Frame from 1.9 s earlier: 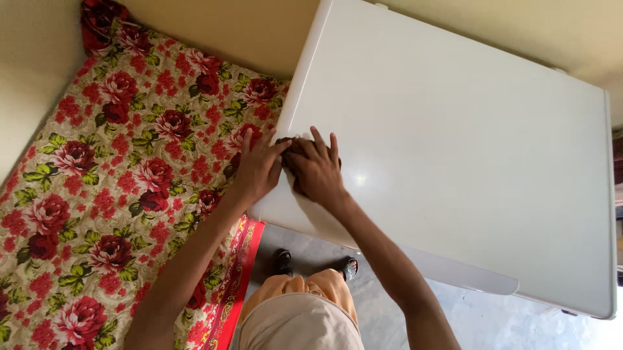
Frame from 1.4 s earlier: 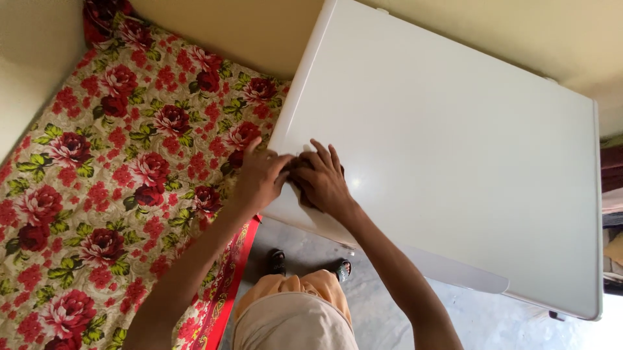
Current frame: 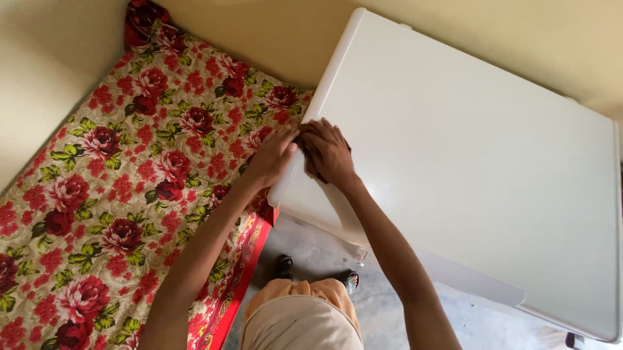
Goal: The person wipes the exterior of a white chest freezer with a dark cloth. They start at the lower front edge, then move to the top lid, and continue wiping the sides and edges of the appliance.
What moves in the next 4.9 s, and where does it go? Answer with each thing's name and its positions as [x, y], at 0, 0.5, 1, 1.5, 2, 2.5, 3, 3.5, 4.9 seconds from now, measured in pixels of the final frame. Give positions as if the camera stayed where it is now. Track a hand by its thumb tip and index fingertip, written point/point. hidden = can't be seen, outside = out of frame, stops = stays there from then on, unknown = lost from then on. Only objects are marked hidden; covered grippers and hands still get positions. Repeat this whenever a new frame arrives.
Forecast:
dark brown cloth: [315, 148] [291, 173] [286, 205] [291, 201] [309, 163] [311, 160] [343, 196] [389, 228] [520, 310]
left hand: [293, 148]/[295, 130] [254, 202]/[263, 177] [256, 224]/[251, 205] [274, 205]/[275, 190] [282, 164]/[292, 150] [299, 173]/[295, 146] [329, 212]/[327, 183] [378, 255]/[381, 212] [512, 342]/[514, 295]
right hand: [307, 146]/[304, 132] [278, 180]/[272, 175] [274, 219]/[264, 212] [283, 206]/[279, 193] [300, 162]/[300, 151] [301, 167]/[305, 147] [332, 206]/[338, 183] [384, 232]/[391, 215] [513, 315]/[522, 300]

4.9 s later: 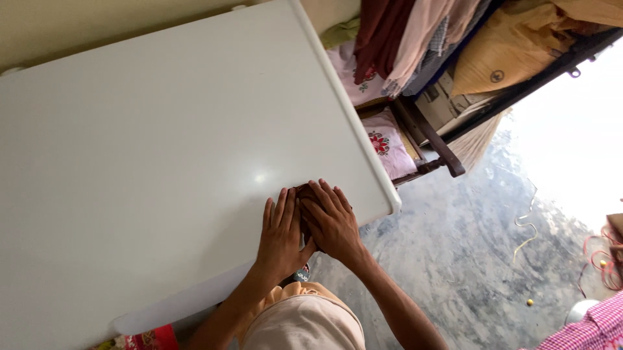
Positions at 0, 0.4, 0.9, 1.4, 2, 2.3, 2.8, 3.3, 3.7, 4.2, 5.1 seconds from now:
dark brown cloth: [309, 208] [351, 198] [370, 189] [369, 180] [352, 131] [348, 125] [363, 162] [381, 200] [379, 206] [324, 235] [363, 217]
left hand: [320, 239]/[296, 199] [343, 216]/[340, 189] [350, 216]/[351, 195] [355, 223]/[349, 194] [357, 223]/[351, 193] [354, 223]/[349, 194] [345, 224]/[344, 200] [277, 251]/[271, 222] [278, 256]/[263, 218] [282, 243]/[271, 207] [283, 239]/[275, 207]
right hand: [305, 217]/[304, 199] [348, 201]/[350, 185] [364, 180]/[373, 178] [359, 176]/[373, 153] [343, 123]/[350, 105] [340, 117]/[345, 98] [353, 154]/[358, 135] [378, 190]/[382, 181] [380, 207]/[399, 196] [334, 228]/[344, 216] [377, 203]/[382, 199]

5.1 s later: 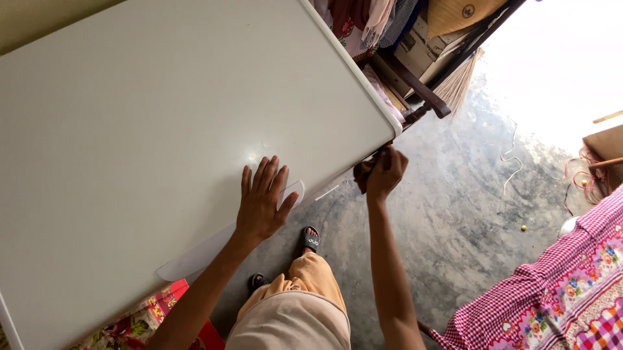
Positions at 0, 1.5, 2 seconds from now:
dark brown cloth: [371, 169] [288, 224] [268, 248]
left hand: [296, 194]/[283, 166] [231, 245]/[218, 215] [204, 257]/[179, 229]
right hand: [383, 153]/[387, 148] [298, 208]/[302, 195] [269, 219]/[265, 215]

